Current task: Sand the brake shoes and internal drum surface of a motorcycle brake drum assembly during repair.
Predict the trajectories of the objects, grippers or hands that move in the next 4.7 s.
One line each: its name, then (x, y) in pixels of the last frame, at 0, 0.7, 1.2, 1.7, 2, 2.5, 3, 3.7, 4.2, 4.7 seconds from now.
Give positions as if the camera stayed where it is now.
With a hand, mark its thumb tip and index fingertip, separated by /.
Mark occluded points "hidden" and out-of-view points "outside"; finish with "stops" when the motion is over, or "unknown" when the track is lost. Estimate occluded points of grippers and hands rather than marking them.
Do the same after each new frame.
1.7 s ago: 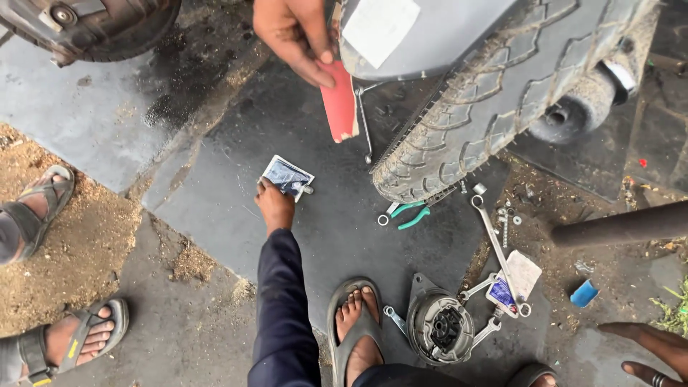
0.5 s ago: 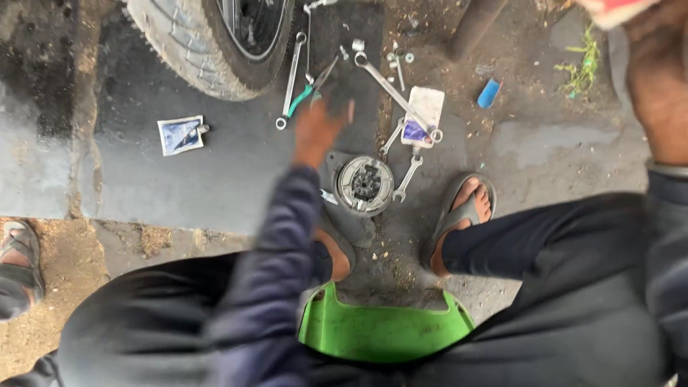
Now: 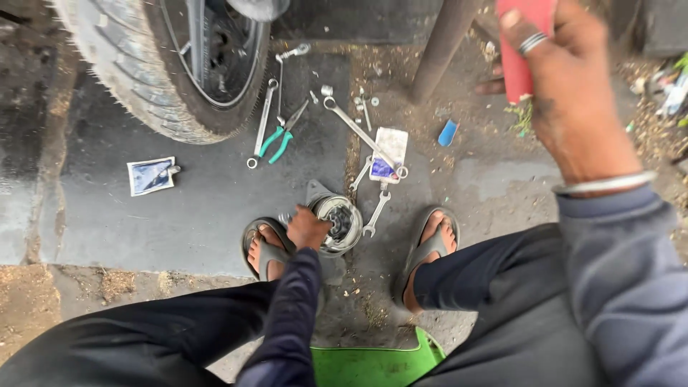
motorcycle brake plate with brake shoes: (334, 223) outside (330, 372) (309, 373) (299, 374) (304, 372) (310, 380) (302, 368) (302, 362) (295, 356)
red sandpaper with tan backing: (520, 48) (460, 240) (450, 277) (397, 255) (421, 271) (397, 263) (431, 297) (433, 312) (427, 366) (491, 343)
left hand: (331, 223)/(299, 210) outside/(290, 375) outside/(306, 361) unknown
right hand: (512, 27)/(505, 25) (451, 364)/(449, 347) (424, 371)/(408, 344) (376, 324)/(339, 282) (386, 327)/(333, 292) (415, 351)/(363, 308) (385, 346)/(358, 317) (373, 362)/(362, 346) outside/(354, 364) (407, 379)/(377, 330)

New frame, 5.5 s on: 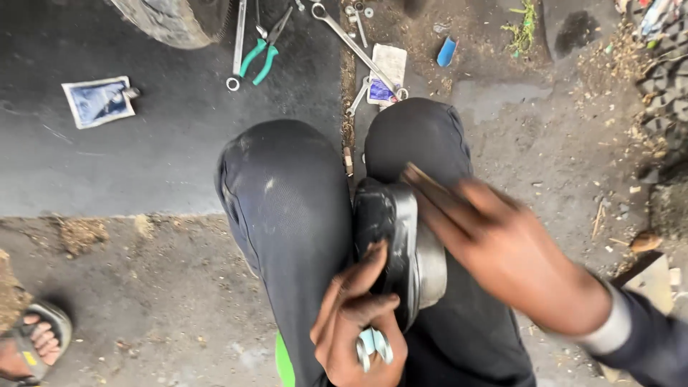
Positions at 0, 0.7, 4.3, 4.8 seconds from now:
motorcycle brake plate with brake shoes: (400, 256) (386, 253) hidden hidden
red sandpaper with tan backing: (428, 188) (441, 247) (427, 253) (417, 248)
right hand: (466, 251)/(432, 208) (448, 302)/(428, 265) (408, 242)/(432, 238) (418, 228)/(439, 218)

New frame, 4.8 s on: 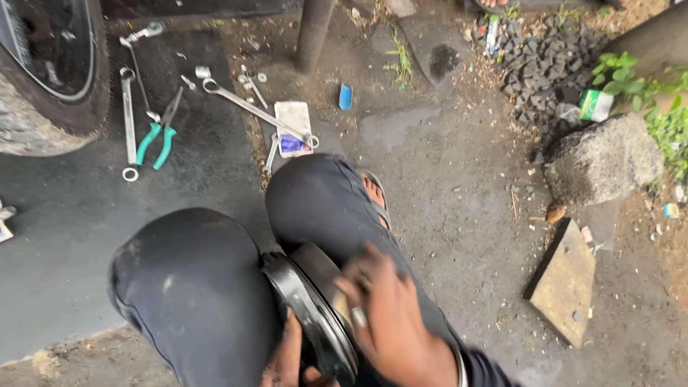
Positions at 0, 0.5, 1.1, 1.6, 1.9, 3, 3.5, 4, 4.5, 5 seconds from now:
motorcycle brake plate with brake shoes: hidden (313, 326) (324, 331) (334, 326) (335, 317) (357, 350) outside (321, 359) (299, 377) (328, 355)
red sandpaper with tan backing: (346, 309) (342, 314) (373, 372) (395, 328) (438, 297) (450, 332) (354, 316) (365, 344) (355, 316) (347, 290)
right hand: (343, 285)/(359, 269) (318, 258)/(340, 231) (352, 310)/(390, 323) (376, 285)/(410, 276) (428, 270)/(423, 255) (446, 342)/(431, 313) (400, 319)/(344, 301) (394, 346)/(355, 315) (356, 302)/(318, 282) (381, 289)/(340, 283)

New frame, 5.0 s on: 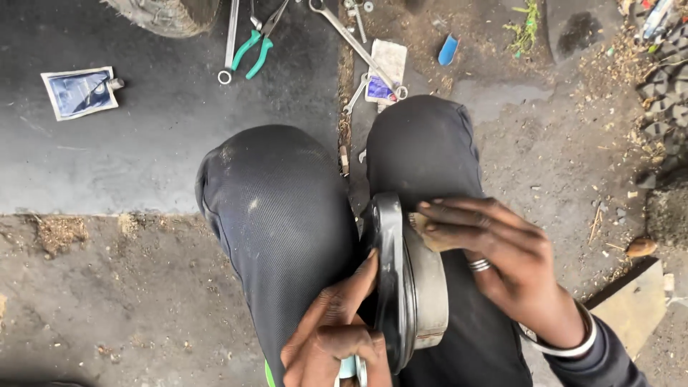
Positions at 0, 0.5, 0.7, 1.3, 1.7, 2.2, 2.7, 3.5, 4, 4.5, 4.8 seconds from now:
motorcycle brake plate with brake shoes: (403, 282) (408, 294) (410, 293) (409, 286) (402, 286) (411, 285) (417, 295) (403, 275) (400, 292) (399, 290) (403, 286)
red sandpaper with tan backing: (432, 233) (433, 244) (443, 302) (443, 261) (431, 250) (438, 295) (432, 239) (448, 269) (473, 256) (495, 245) (451, 255)
left hand: (357, 302)/(361, 326) (363, 309)/(353, 296) (373, 314)/(357, 311) (369, 313)/(364, 266) (459, 256)/(449, 219) (372, 301)/(357, 332) (378, 312)/(362, 341) (417, 285)/(414, 276) (376, 312)/(366, 338) (384, 313)/(372, 345) (392, 315)/(382, 344)
right hand: (462, 246)/(433, 223) (477, 259)/(443, 244) (463, 286)/(445, 275) (473, 278)/(446, 249) (482, 261)/(445, 234) (461, 296)/(439, 277) (473, 260)/(440, 235) (471, 302)/(442, 271) (460, 278)/(426, 232) (518, 275)/(508, 219) (481, 290)/(441, 241)

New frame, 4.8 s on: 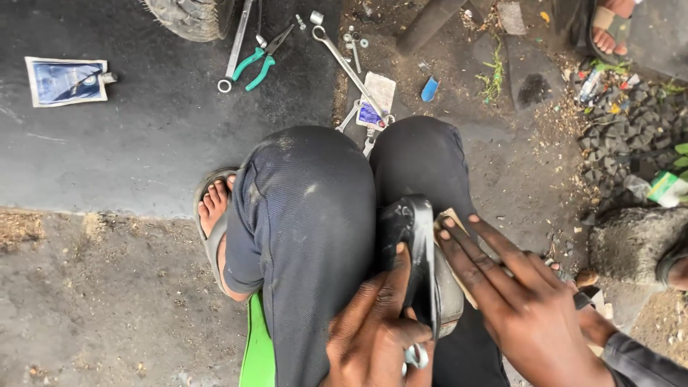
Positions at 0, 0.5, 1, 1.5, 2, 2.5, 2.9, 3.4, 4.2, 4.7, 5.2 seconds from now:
motorcycle brake plate with brake shoes: (423, 274) (416, 268) (415, 264) (421, 277) (440, 290) (440, 281) (429, 273) (434, 276) (434, 291) (443, 291) (443, 272)
red sandpaper with tan backing: (457, 253) (445, 240) (455, 253) (452, 307) (490, 284) (495, 248) (469, 262) (468, 259) (459, 277) (463, 264) (465, 252)
left hand: (413, 302)/(404, 330) (416, 308)/(404, 327) (414, 305)/(410, 319) (422, 308)/(413, 321) (428, 319)/(411, 327) (424, 307)/(413, 336) (428, 299)/(413, 326) (429, 300)/(414, 327) (411, 300)/(397, 332) (409, 302)/(399, 339) (414, 288)/(411, 287)
right hand: (484, 286)/(449, 239) (459, 266)/(442, 222) (464, 301)/(447, 253) (470, 334)/(454, 293) (496, 286)/(498, 286) (492, 266)/(486, 254) (482, 286)/(464, 260) (482, 258)/(454, 247) (463, 291)/(452, 268) (468, 281)/(456, 258) (465, 266)/(456, 249)

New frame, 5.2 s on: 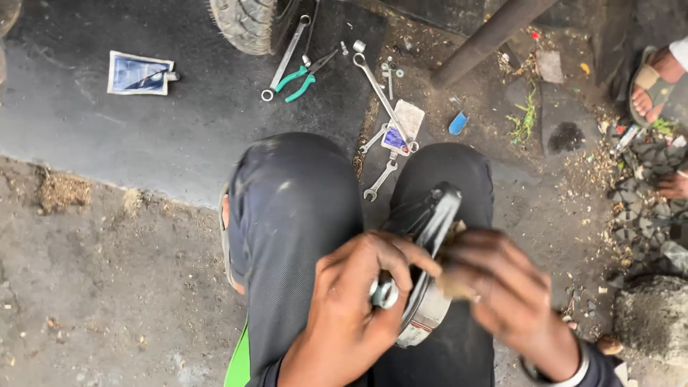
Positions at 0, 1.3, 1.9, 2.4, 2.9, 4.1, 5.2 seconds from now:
motorcycle brake plate with brake shoes: (426, 274) (419, 278) (412, 279) (412, 271) (410, 267) (410, 263) (411, 272)
red sandpaper with tan backing: (454, 269) (459, 260) (449, 238) (444, 312) (451, 231) (450, 283) (445, 298)
left hand: (397, 286)/(393, 280) (399, 265)/(385, 259) (393, 259)/(379, 253) (394, 259)/(378, 257) (392, 250)/(377, 249) (398, 255)/(384, 251) (402, 263)/(388, 257)
right hand: (452, 282)/(445, 263) (466, 252)/(446, 243) (457, 264)/(443, 246) (453, 257)/(444, 244) (459, 267)/(452, 250) (456, 308)/(444, 289) (460, 318)/(447, 296)

